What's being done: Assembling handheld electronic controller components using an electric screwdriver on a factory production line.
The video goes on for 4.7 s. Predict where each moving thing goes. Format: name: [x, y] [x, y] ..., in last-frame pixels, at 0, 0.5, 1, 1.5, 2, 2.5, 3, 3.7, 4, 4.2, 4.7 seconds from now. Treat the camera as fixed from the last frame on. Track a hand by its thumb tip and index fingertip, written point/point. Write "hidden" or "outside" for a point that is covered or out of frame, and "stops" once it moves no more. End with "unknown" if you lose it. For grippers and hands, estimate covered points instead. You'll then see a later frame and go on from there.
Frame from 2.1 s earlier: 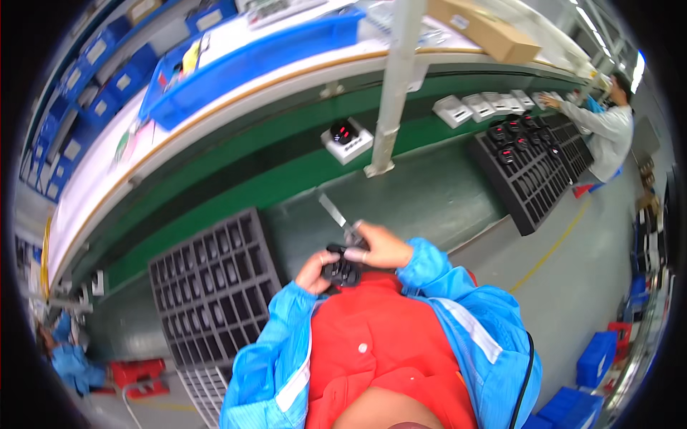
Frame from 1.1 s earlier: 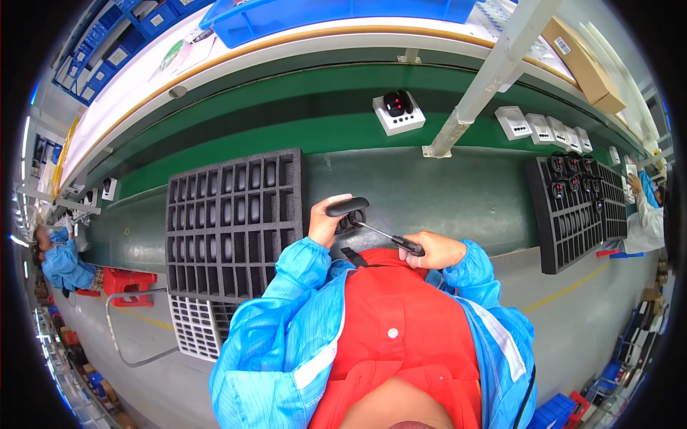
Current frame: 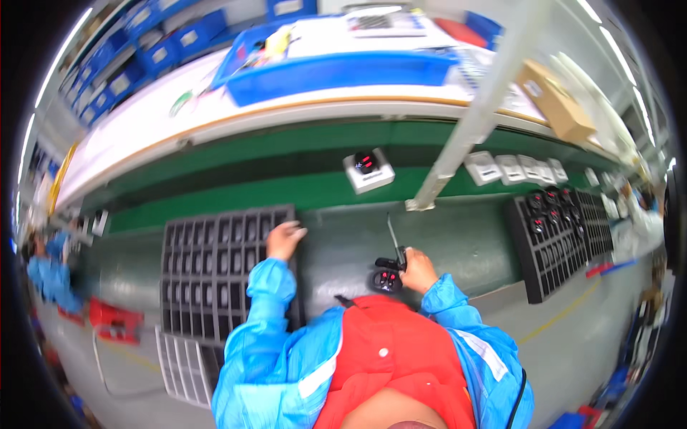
black-handled screwdriver: [397, 247] [413, 242] [417, 241] [382, 235] [394, 244] [397, 252] [384, 279] [384, 244] [424, 240] [475, 233] [463, 166]
black earbud charging case: [386, 277] [398, 263] [406, 264] stops
black earbud charging case: hidden [259, 218] [258, 222] [374, 249] [379, 257] [347, 263] [344, 257] [373, 270] [407, 266] [456, 248] [459, 169]
left hand: [301, 232]/[296, 224] [267, 224]/[254, 223] [268, 222]/[260, 214] [365, 243]/[371, 234] [361, 252]/[373, 240] [343, 249]/[356, 249] [344, 252]/[347, 239] [375, 259]/[382, 254] [375, 247]/[381, 242] [313, 236]/[315, 235] [312, 262]/[314, 261]
right hand: [403, 270]/[406, 255] [412, 261]/[418, 252] [411, 258]/[416, 249] [374, 266]/[385, 249] [388, 267]/[392, 256] [396, 275]/[399, 265] [398, 300]/[393, 294] [391, 271]/[396, 252] [427, 264]/[430, 252] [471, 251]/[476, 247] [456, 171]/[462, 170]

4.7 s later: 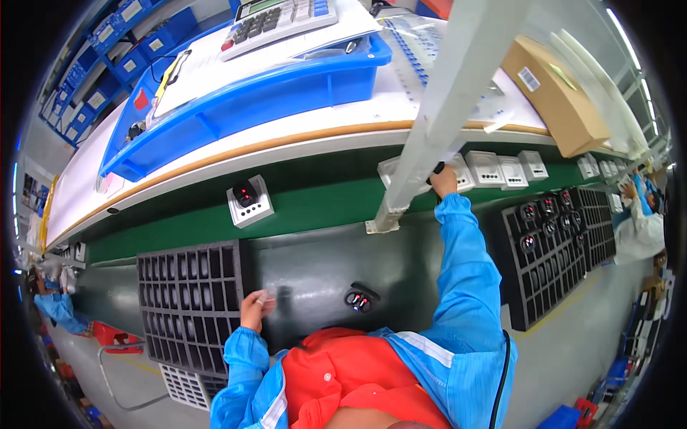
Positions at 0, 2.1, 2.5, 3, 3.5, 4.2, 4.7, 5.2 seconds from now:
black-handled screwdriver: [439, 167] hidden [465, 189] [365, 293] [292, 295] [337, 316] [328, 339] [317, 303]
black earbud charging case: [432, 175] [294, 188] stops
black earbud charging case: [204, 265] [204, 265] [204, 265] [199, 262] [283, 313] [297, 321] [292, 314] [306, 331]
left hand: [264, 294]/[268, 291] [256, 279]/[254, 274] [206, 269]/[203, 268] [208, 262]/[199, 263] [274, 312]/[282, 297] [294, 308]/[307, 306] [290, 300]/[292, 292] [314, 313]/[319, 306]
right hand: [431, 175]/[438, 171] [439, 165]/[444, 152] [455, 205]/[460, 203] [361, 311]/[364, 302] [289, 326]/[298, 301] [334, 339]/[339, 326] [343, 361]/[340, 354] [327, 328]/[330, 311]

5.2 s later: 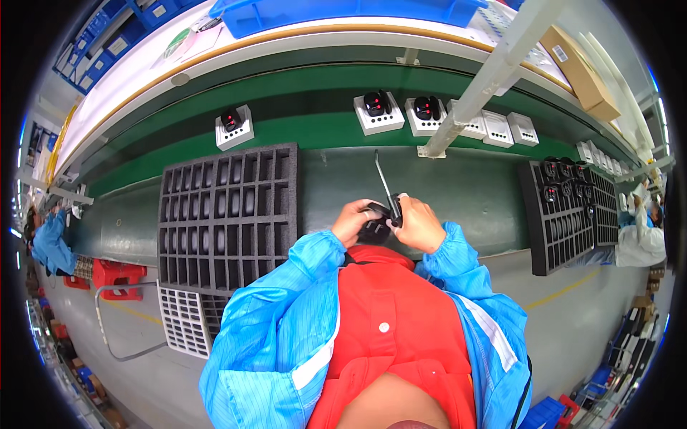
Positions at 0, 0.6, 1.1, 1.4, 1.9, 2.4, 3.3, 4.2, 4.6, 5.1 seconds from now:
black-handled screwdriver: [389, 196] [486, 179] [485, 128] [484, 129] [483, 132] [405, 190] [403, 226] [403, 191] [426, 198] [439, 195]
black earbud charging case: [375, 224] [477, 180] [485, 117] [465, 111] [421, 103] stops
black earbud charging case: [249, 202] [249, 202] [249, 202] [249, 202] [243, 201] [408, 202] [358, 211] [377, 213] [406, 225] [387, 211]
left hand: [378, 213]/[382, 207] [242, 199]/[237, 199] [241, 210]/[233, 205] [242, 209]/[232, 208] [240, 206]/[231, 203] [383, 198]/[388, 186] [356, 193]/[360, 179] [374, 205]/[380, 196] [405, 218]/[406, 212] [387, 197]/[391, 193]
right hand: [395, 223]/[401, 206] [480, 191]/[487, 188] [479, 133]/[484, 133] [458, 115]/[459, 113] [475, 141]/[479, 138] [398, 215]/[408, 202] [408, 253]/[406, 242] [397, 218]/[411, 203] [428, 222]/[434, 211] [438, 212]/[443, 203]

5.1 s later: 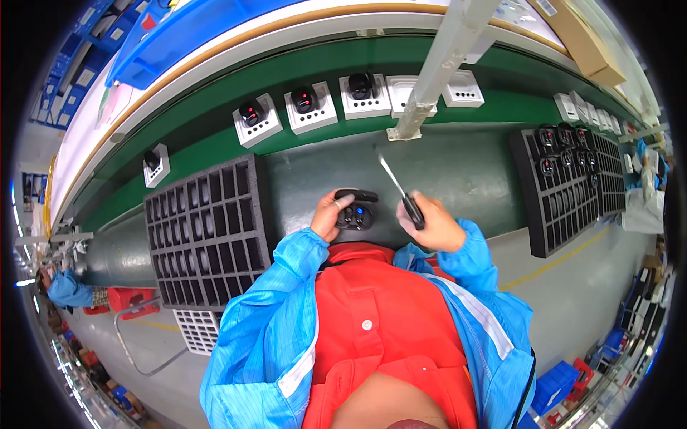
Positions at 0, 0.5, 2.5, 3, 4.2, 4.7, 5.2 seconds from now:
black-handled screwdriver: [404, 195] [391, 231] [490, 134] [389, 190] [371, 225] [363, 245] [329, 185]
black earbud charging case: [355, 211] [341, 212] [376, 96] stops
black earbud charging case: [204, 192] [204, 192] [199, 191] [211, 195] [295, 251] [298, 244] [302, 244]
left hand: [351, 198]/[356, 192] [338, 198]/[343, 188] [218, 192]/[211, 193] [234, 185]/[226, 182] [300, 216]/[301, 207] [304, 216]/[301, 203] [320, 212]/[320, 200]
right hand: [404, 216]/[409, 204] [408, 253]/[404, 245] [477, 137]/[480, 133] [386, 213]/[388, 204] [382, 254]/[376, 245] [384, 264]/[380, 257] [337, 211]/[343, 191]

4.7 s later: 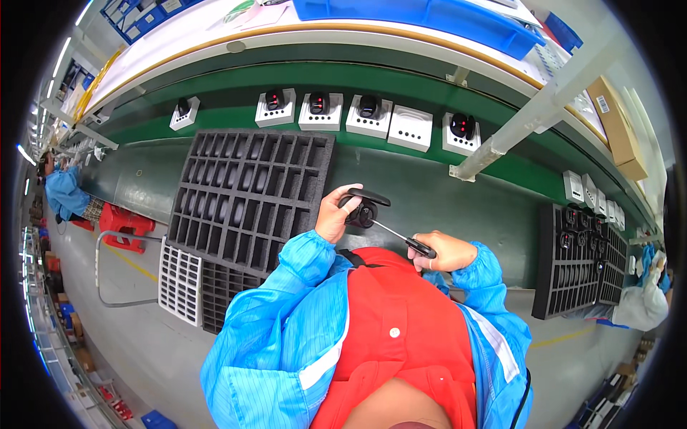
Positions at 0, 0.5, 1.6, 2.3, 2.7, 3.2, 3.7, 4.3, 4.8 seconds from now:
black-handled screwdriver: [406, 239] [394, 179] hidden [409, 191] [393, 193] [412, 212] [411, 216] [401, 236] [397, 225]
black earbud charging case: [363, 208] [372, 219] [389, 129] [313, 103] stops
black earbud charging case: [237, 212] [237, 212] [237, 212] [243, 165] [365, 204] [381, 228] [348, 203] [356, 200] [347, 195]
left hand: [359, 199]/[359, 187] [372, 203]/[374, 194] [258, 185]/[254, 183] [255, 165]/[248, 159] [361, 193]/[378, 196] [382, 218]/[400, 220] [347, 194]/[357, 188] [353, 187]/[360, 182] [350, 183]/[358, 176]
right hand: [419, 261]/[416, 255] [392, 204]/[403, 189] [391, 122]/[407, 120] [398, 215]/[404, 207] [376, 215]/[393, 201] [400, 238]/[409, 226] [408, 241]/[412, 229] [409, 259]/[408, 253] [406, 252]/[404, 249]

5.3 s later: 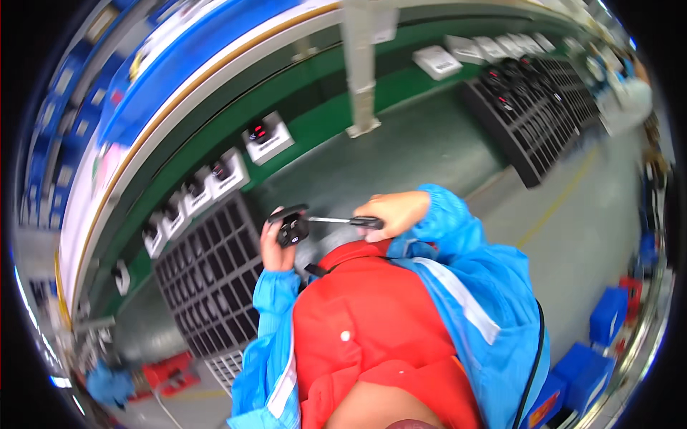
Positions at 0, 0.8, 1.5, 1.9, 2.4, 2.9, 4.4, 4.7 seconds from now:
black-handled screwdriver: [350, 221] [349, 185] [391, 152] [398, 137] [313, 192] [324, 193] [308, 208] [365, 173]
black earbud charging case: [290, 225] [348, 221] [380, 184] [381, 180] [381, 180] [381, 180] [381, 180] hidden
black earbud charging case: hidden [225, 298] [225, 298] [218, 292] [296, 220] [325, 221] [322, 238] [364, 206]
left hand: [277, 220]/[282, 208] [277, 229]/[279, 221] [225, 294]/[224, 296] [220, 294]/[220, 295] [274, 239]/[271, 226] [302, 230]/[311, 211] [293, 238]/[301, 225] [210, 270]/[207, 271]
right hand: [371, 242]/[365, 232] [358, 205]/[360, 190] [387, 172]/[398, 159] [391, 154]/[402, 141] [318, 219]/[316, 206] [334, 221]/[329, 207] [325, 225]/[318, 209] [378, 193]/[378, 180]

